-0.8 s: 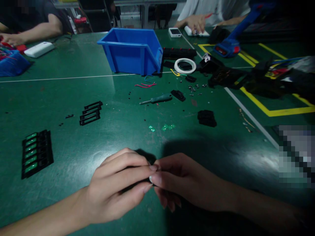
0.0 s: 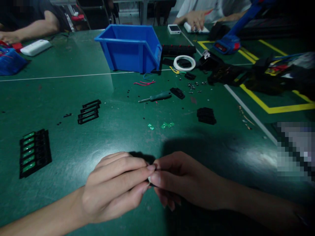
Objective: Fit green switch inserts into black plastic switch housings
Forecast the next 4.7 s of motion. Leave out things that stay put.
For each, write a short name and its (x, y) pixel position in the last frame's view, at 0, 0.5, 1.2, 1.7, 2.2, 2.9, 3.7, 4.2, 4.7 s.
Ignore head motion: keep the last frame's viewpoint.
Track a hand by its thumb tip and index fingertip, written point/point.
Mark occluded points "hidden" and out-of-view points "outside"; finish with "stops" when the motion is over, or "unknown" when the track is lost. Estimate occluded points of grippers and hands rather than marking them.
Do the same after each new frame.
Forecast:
black plastic switch housing: hidden hidden hidden hidden hidden hidden (150, 169) (149, 165) (147, 163)
green switch insert board: hidden hidden hidden hidden hidden hidden (152, 176) (150, 172) (149, 168)
left hand: (148, 182)/(156, 172) (148, 182)/(156, 174) (149, 183)/(156, 174) (150, 182)/(156, 173) (150, 181)/(156, 173) (148, 179)/(156, 173) (145, 178)/(152, 164) (152, 179)/(147, 168) (151, 174)/(142, 171)
right hand: (149, 181)/(161, 199) (149, 182)/(162, 201) (148, 181)/(162, 201) (148, 181)/(162, 201) (147, 178)/(162, 200) (147, 180)/(161, 199) (148, 190)/(153, 178) (149, 182)/(151, 176) (148, 179)/(148, 175)

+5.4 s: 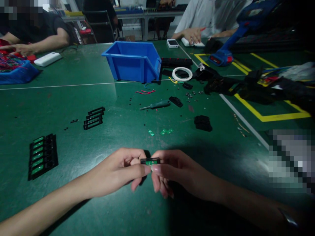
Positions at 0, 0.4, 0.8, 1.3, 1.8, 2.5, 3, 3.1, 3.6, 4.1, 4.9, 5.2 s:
black plastic switch housing: (150, 161) (149, 136) (140, 135) (142, 132) stops
green switch insert board: (152, 163) (151, 138) (143, 137) stops
left hand: (154, 168)/(144, 178) (152, 142)/(143, 150) (142, 140)/(135, 145) (145, 136)/(138, 143) (144, 137)/(136, 143) (144, 136)/(136, 143) (144, 136)/(136, 144) (143, 136)/(136, 144) (142, 136)/(136, 144) (140, 136)/(137, 146) (137, 133)/(138, 143) (137, 133)/(139, 143)
right hand: (152, 167)/(154, 183) (151, 145)/(148, 149) (141, 140)/(141, 145) (144, 138)/(144, 144) (144, 137)/(142, 144) (144, 137)/(144, 146) (145, 137)/(144, 145) (145, 136)/(144, 145) (147, 134)/(145, 150) (147, 133)/(145, 149) (148, 133)/(145, 148) (148, 134)/(148, 151)

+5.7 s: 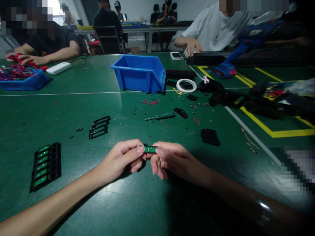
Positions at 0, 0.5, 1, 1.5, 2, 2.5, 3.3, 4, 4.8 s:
black plastic switch housing: (150, 148) (149, 148) (149, 151) (152, 153) (153, 156) (153, 157) (153, 158) (152, 155) (152, 159)
green switch insert board: (150, 150) (150, 150) (150, 152) (151, 153) (153, 157) (154, 158) (154, 159) (153, 157) (154, 162)
left hand: (144, 148)/(145, 159) (144, 148)/(145, 159) (144, 150)/(145, 160) (146, 151)/(145, 163) (147, 155)/(145, 167) (147, 156)/(145, 167) (147, 157)/(145, 169) (147, 155)/(146, 166) (153, 166)/(144, 168)
right hand: (156, 149)/(153, 165) (155, 150)/(152, 166) (156, 150)/(155, 170) (154, 163)/(146, 148) (155, 164)/(146, 153) (155, 166)/(146, 155) (155, 166)/(145, 156) (161, 158)/(146, 150) (156, 168)/(145, 156)

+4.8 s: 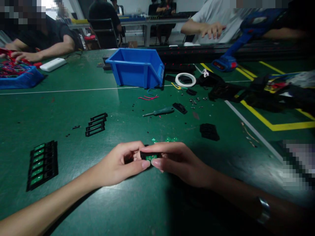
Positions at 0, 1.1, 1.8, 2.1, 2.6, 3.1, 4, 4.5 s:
right hand: (153, 164)/(141, 152) (153, 170)/(134, 156) (154, 169)/(135, 154) stops

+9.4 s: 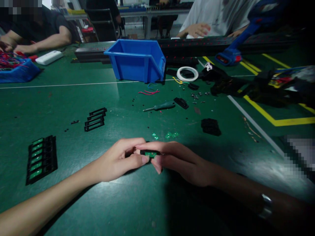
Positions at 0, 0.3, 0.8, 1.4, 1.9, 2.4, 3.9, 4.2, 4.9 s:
black plastic switch housing: (149, 153) (149, 152) (151, 151) (152, 152) (151, 149) (149, 142) (145, 134) (147, 137) (147, 137)
green switch insert board: (151, 155) (151, 154) (152, 153) (153, 155) (151, 151) (150, 144) (148, 137) (150, 142) (155, 139)
left hand: (151, 157)/(141, 161) (150, 156)/(143, 162) (149, 152)/(140, 161) (149, 152)/(145, 163) (146, 148)/(147, 159) (144, 142)/(145, 152) (144, 137)/(142, 147) (147, 140)/(144, 149) (147, 140)/(145, 148)
right hand: (155, 159)/(137, 151) (156, 157)/(137, 147) (157, 154)/(137, 147) (160, 154)/(138, 148) (158, 152)/(137, 143) (156, 141)/(145, 137) (158, 142)/(153, 137) (155, 142)/(155, 143) (160, 135)/(161, 140)

